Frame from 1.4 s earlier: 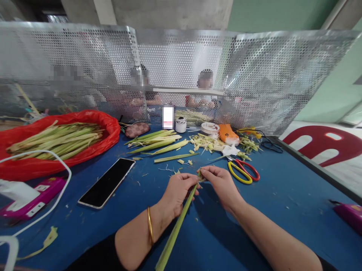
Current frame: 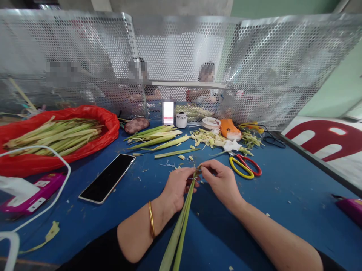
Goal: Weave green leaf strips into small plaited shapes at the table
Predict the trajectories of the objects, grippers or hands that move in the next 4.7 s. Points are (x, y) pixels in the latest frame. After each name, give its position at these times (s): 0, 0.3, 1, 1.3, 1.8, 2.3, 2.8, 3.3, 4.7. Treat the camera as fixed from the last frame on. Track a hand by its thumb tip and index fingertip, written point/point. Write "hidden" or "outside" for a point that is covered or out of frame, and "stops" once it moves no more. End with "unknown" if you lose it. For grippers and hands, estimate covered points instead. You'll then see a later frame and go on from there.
bunch of green leaf strips knotted together: (187, 205) (191, 205) (185, 203) (190, 203) (200, 202) (200, 198) (196, 175) (196, 174) (193, 181)
left hand: (197, 169)/(199, 172) (202, 170)/(199, 175) (195, 166)/(193, 168) (197, 167)/(193, 168) (200, 168)/(196, 171) (188, 162)/(191, 162) (197, 176)/(201, 170) (200, 175)/(206, 182) (201, 177)/(203, 181)
right hand: (203, 169)/(199, 172) (204, 170)/(201, 172) (196, 165)/(196, 171) (189, 178)/(193, 187) (193, 175)/(199, 187) (193, 177)/(198, 181) (201, 164)/(198, 170) (198, 174)/(197, 179) (199, 177)/(201, 182)

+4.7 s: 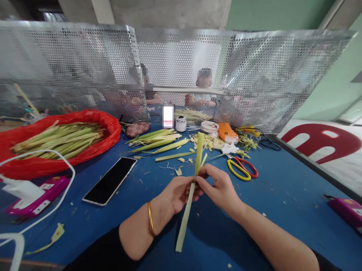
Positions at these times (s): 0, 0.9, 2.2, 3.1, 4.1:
bunch of green leaf strips knotted together: (193, 183) (202, 184) (201, 183) (201, 187) (206, 193)
left hand: (201, 179)/(202, 183) (203, 180)/(207, 181) (203, 187)/(207, 193) (211, 196)/(212, 200) (216, 201)/(215, 210)
right hand: (198, 178)/(201, 183) (201, 168)/(207, 169) (203, 170)/(203, 166) (198, 173)/(203, 170) (209, 161)/(211, 162)

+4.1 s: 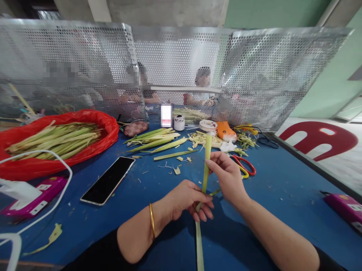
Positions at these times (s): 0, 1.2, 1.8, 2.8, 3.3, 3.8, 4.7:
bunch of green leaf strips knotted together: (204, 191) (206, 195) (209, 196) (200, 182) (201, 181) (192, 174) (199, 175)
left hand: (214, 199)/(213, 208) (217, 205)/(213, 215) (219, 205)/(217, 213) (200, 174)/(209, 186) (205, 178)/(211, 186) (196, 166)/(201, 176) (207, 179)/(208, 188)
right hand: (207, 160)/(209, 160) (218, 152)/(214, 158) (215, 150)/(217, 155) (220, 149)/(227, 137) (218, 150)/(227, 140) (216, 153)/(220, 145) (202, 171)/(199, 174)

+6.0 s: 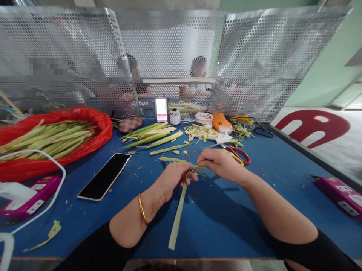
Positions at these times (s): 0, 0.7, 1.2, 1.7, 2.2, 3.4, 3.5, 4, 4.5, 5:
bunch of green leaf strips knotted together: (190, 170) (189, 169) (190, 171) (191, 169) (190, 168) (197, 182) (197, 181) (198, 178) (185, 172) (181, 168)
left hand: (193, 163)/(200, 173) (193, 168)/(191, 173) (195, 171)/(188, 179) (196, 166)/(190, 174) (194, 163)/(192, 168) (207, 186)/(206, 194) (207, 186)/(205, 193) (208, 184)/(200, 189) (193, 166)/(189, 172) (185, 158)/(187, 161)
right hand: (200, 162)/(200, 168) (194, 167)/(195, 169) (195, 178)/(198, 179) (192, 176)/(194, 171) (194, 166)/(200, 174) (190, 166)/(193, 167) (190, 164)/(192, 166) (199, 158)/(203, 168) (187, 191)/(184, 191) (192, 195)/(188, 194)

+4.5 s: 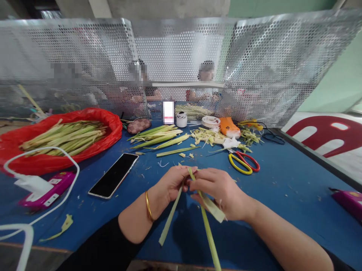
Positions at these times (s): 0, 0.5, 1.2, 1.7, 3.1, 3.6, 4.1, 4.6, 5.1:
bunch of green leaf strips knotted together: (192, 175) (187, 170) (194, 172) (188, 168) (196, 172) (196, 173) (196, 170) (198, 165) (190, 160)
left hand: (200, 170)/(196, 176) (192, 160)/(194, 164) (198, 163)/(199, 167) (189, 158)/(191, 161) (204, 167)/(201, 173) (203, 167)/(200, 169) (200, 167)/(199, 166) (206, 171)/(203, 165) (195, 163)/(192, 159)
right hand: (195, 195)/(191, 195) (198, 199)/(195, 198) (207, 162)/(207, 170) (199, 162)/(208, 172) (204, 165)/(207, 172) (203, 166)/(206, 170) (204, 164)/(207, 168) (204, 163)/(208, 168) (210, 169)/(203, 167)

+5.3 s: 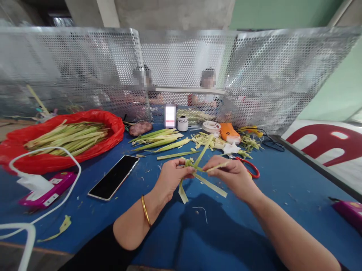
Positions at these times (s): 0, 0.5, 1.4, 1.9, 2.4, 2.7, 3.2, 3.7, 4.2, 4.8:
bunch of green leaf strips knotted together: (190, 163) (191, 164) (200, 175) (209, 182) (205, 179) (196, 170) (202, 174) (194, 169) (191, 160) (195, 165)
left hand: (197, 170)/(193, 166) (197, 171)/(194, 167) (199, 183)/(203, 182) (210, 189)/(213, 192) (213, 185)/(211, 186) (206, 172)/(202, 174) (210, 181)/(206, 180) (201, 170)/(195, 172) (197, 163)/(195, 161) (198, 166)/(197, 162)
right hand: (208, 172)/(205, 171) (204, 174)/(213, 185) (204, 170)/(203, 174) (221, 150)/(221, 159) (219, 153)/(216, 154) (220, 151)/(220, 165) (208, 161)/(210, 168) (201, 181)/(208, 190) (196, 176)/(196, 179) (191, 189)/(194, 196)

